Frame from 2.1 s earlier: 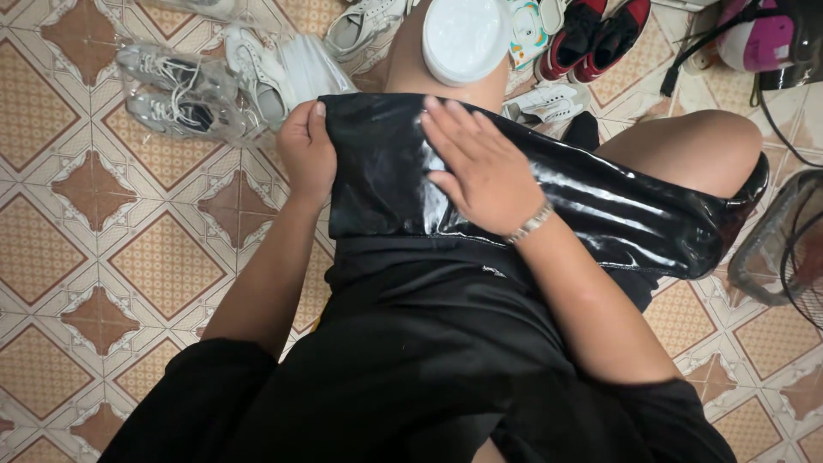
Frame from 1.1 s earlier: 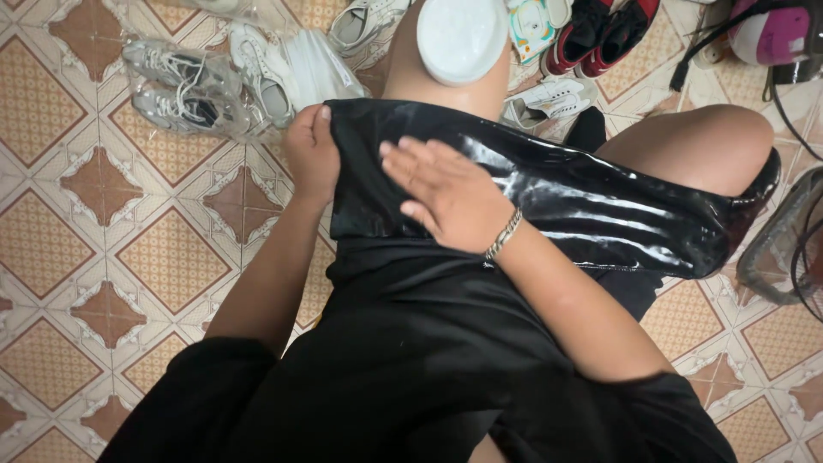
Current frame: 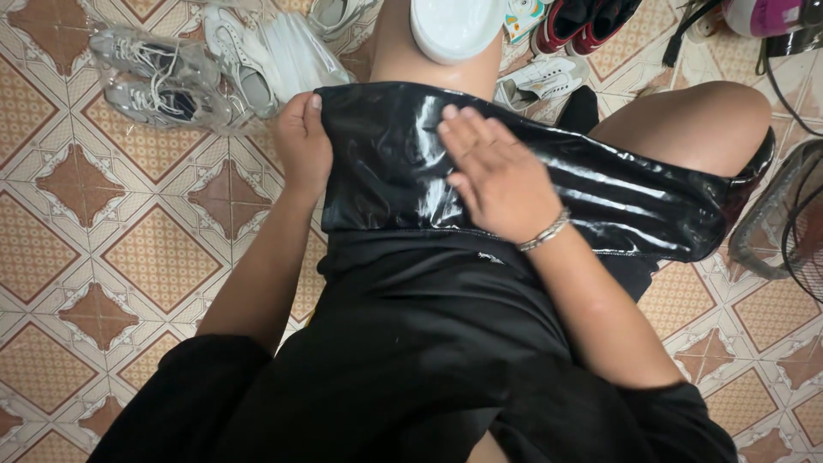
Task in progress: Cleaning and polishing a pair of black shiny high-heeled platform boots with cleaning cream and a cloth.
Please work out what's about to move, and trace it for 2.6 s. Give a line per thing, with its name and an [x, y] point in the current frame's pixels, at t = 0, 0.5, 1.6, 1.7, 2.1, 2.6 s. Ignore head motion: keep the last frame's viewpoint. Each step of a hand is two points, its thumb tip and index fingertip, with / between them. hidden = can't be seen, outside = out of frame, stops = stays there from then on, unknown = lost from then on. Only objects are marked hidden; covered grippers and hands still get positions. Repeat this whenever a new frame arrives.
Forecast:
black shiny platform boot: [553, 180] [549, 184] [562, 187] [580, 194] [583, 202] [574, 204]
left hand: [314, 98]/[322, 100] [314, 97]/[324, 99] [323, 88]/[332, 97] [327, 86]/[334, 95] [324, 79]/[330, 85] [327, 89]/[329, 103]
right hand: [453, 170]/[445, 124] [442, 205]/[432, 153] [746, 250]/[795, 227] [688, 236]/[744, 215] [619, 292]/[643, 265] [790, 209]/[738, 203]

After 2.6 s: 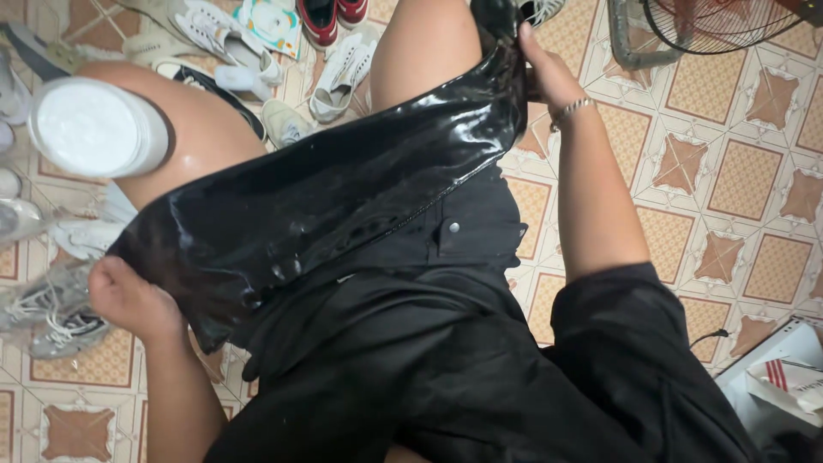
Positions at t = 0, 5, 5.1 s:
black shiny platform boot: [379, 167] [413, 166] [406, 171]
left hand: [116, 261]/[133, 266] [131, 266]/[146, 247] [59, 278]/[100, 244]

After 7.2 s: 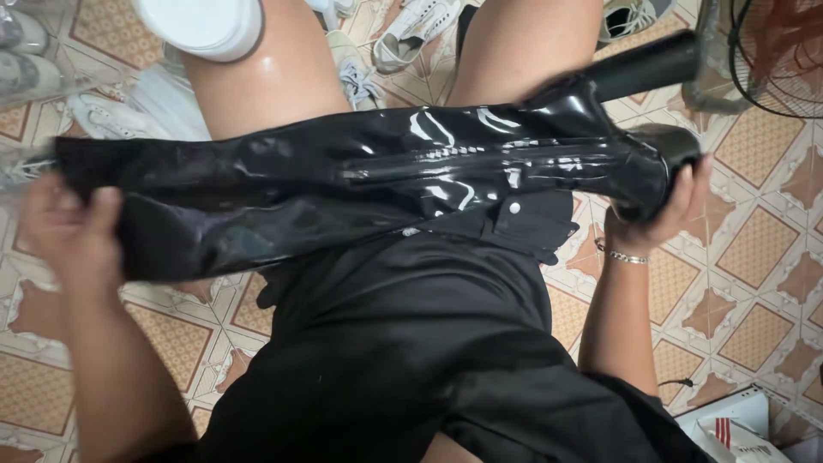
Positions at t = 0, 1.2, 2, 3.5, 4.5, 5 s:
black shiny platform boot: [444, 167] [455, 146] [500, 141] [495, 145] [480, 142] [502, 146]
left hand: [110, 191]/[65, 169] [534, 173]/[573, 106] [537, 175]/[585, 119] [601, 248]/[674, 194] [469, 127]/[446, 66] [472, 128]/[476, 88]
right hand: [612, 190]/[678, 179] [615, 177]/[654, 159] [687, 187]/[703, 161] [701, 166]/[691, 148] [717, 151]/[716, 127] [726, 120]/[715, 94]

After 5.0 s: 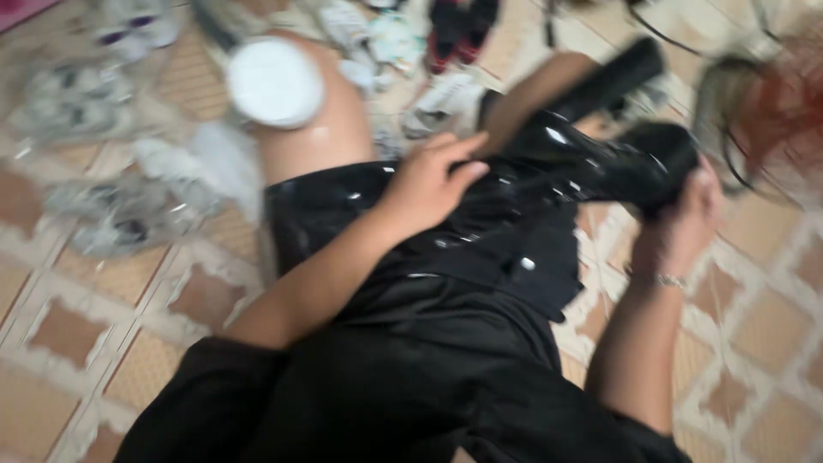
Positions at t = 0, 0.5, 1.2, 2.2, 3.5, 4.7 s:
black shiny platform boot: [508, 186] [444, 192] [440, 187] [447, 196] [444, 187] [444, 188]
left hand: [481, 169]/[485, 137] [401, 194]/[384, 145] [372, 200]/[355, 154] [368, 191]/[367, 156] [365, 186]/[362, 157] [362, 187]/[361, 158]
right hand: [705, 170]/[694, 148] [358, 162]/[395, 83] [251, 168]/[192, 77] [490, 175]/[517, 136] [486, 183]/[505, 143] [456, 182]/[466, 140]

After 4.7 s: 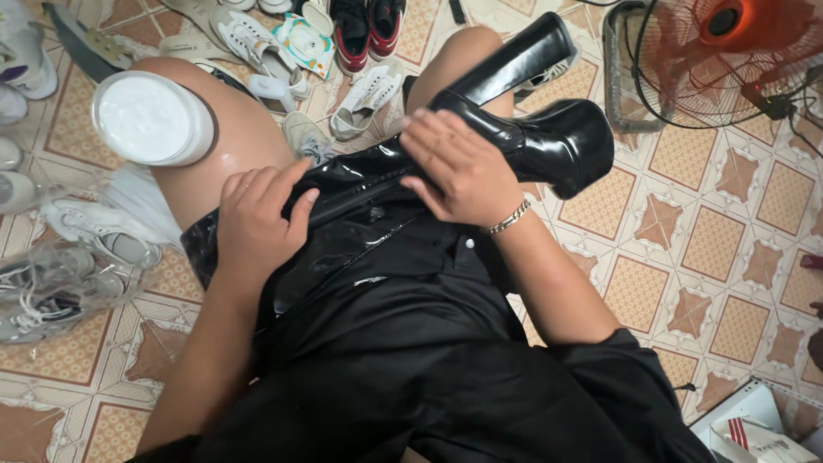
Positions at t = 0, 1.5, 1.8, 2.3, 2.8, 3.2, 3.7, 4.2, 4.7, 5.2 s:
black shiny platform boot: [399, 177] [404, 190] [396, 189] [397, 186] [400, 186] [406, 177] [413, 184] [431, 185] [427, 185] [419, 180]
left hand: [314, 192]/[306, 162] [313, 195]/[305, 168] [314, 195]/[306, 167] [316, 196]/[307, 167] [317, 194]/[311, 157] [305, 197]/[335, 153] [474, 151]/[455, 76] [457, 149]/[451, 74] [454, 111]/[440, 84] [408, 162]/[418, 149]
right hand: [409, 169]/[411, 124] [366, 222]/[368, 163] [402, 217]/[395, 175] [390, 219]/[384, 186] [445, 225]/[438, 196] [427, 241]/[421, 208] [437, 222]/[430, 191] [461, 176]/[483, 129] [445, 176]/[463, 123] [443, 243]/[439, 203]

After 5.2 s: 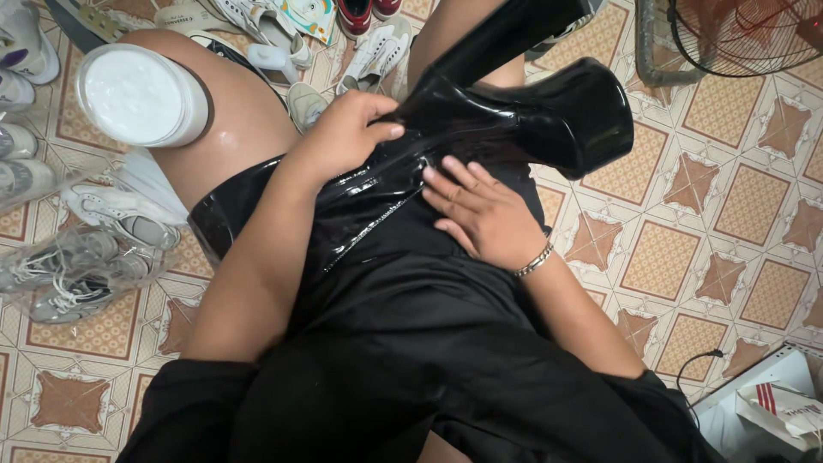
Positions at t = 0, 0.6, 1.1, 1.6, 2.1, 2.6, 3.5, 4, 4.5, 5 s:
black shiny platform boot: [411, 154] [434, 148] [436, 140] [418, 147] [385, 146] [394, 145] [402, 150] [391, 148] [398, 142] [414, 137]
left hand: [399, 136]/[410, 122] [399, 135]/[394, 117] [426, 121]/[397, 129] [377, 147]/[379, 117] [356, 112]/[350, 115] [383, 80]/[373, 95] [371, 118]/[367, 131] [371, 135]/[361, 116] [374, 110]/[375, 119] [372, 109]/[370, 119]
right hand: [441, 220]/[434, 178] [273, 184]/[247, 148] [176, 190]/[86, 124] [215, 176]/[170, 94] [494, 115]/[521, 90] [578, 52]/[580, 3] [171, 199]/[74, 113] [244, 191]/[222, 117] [503, 161]/[542, 124] [485, 144]/[560, 106]

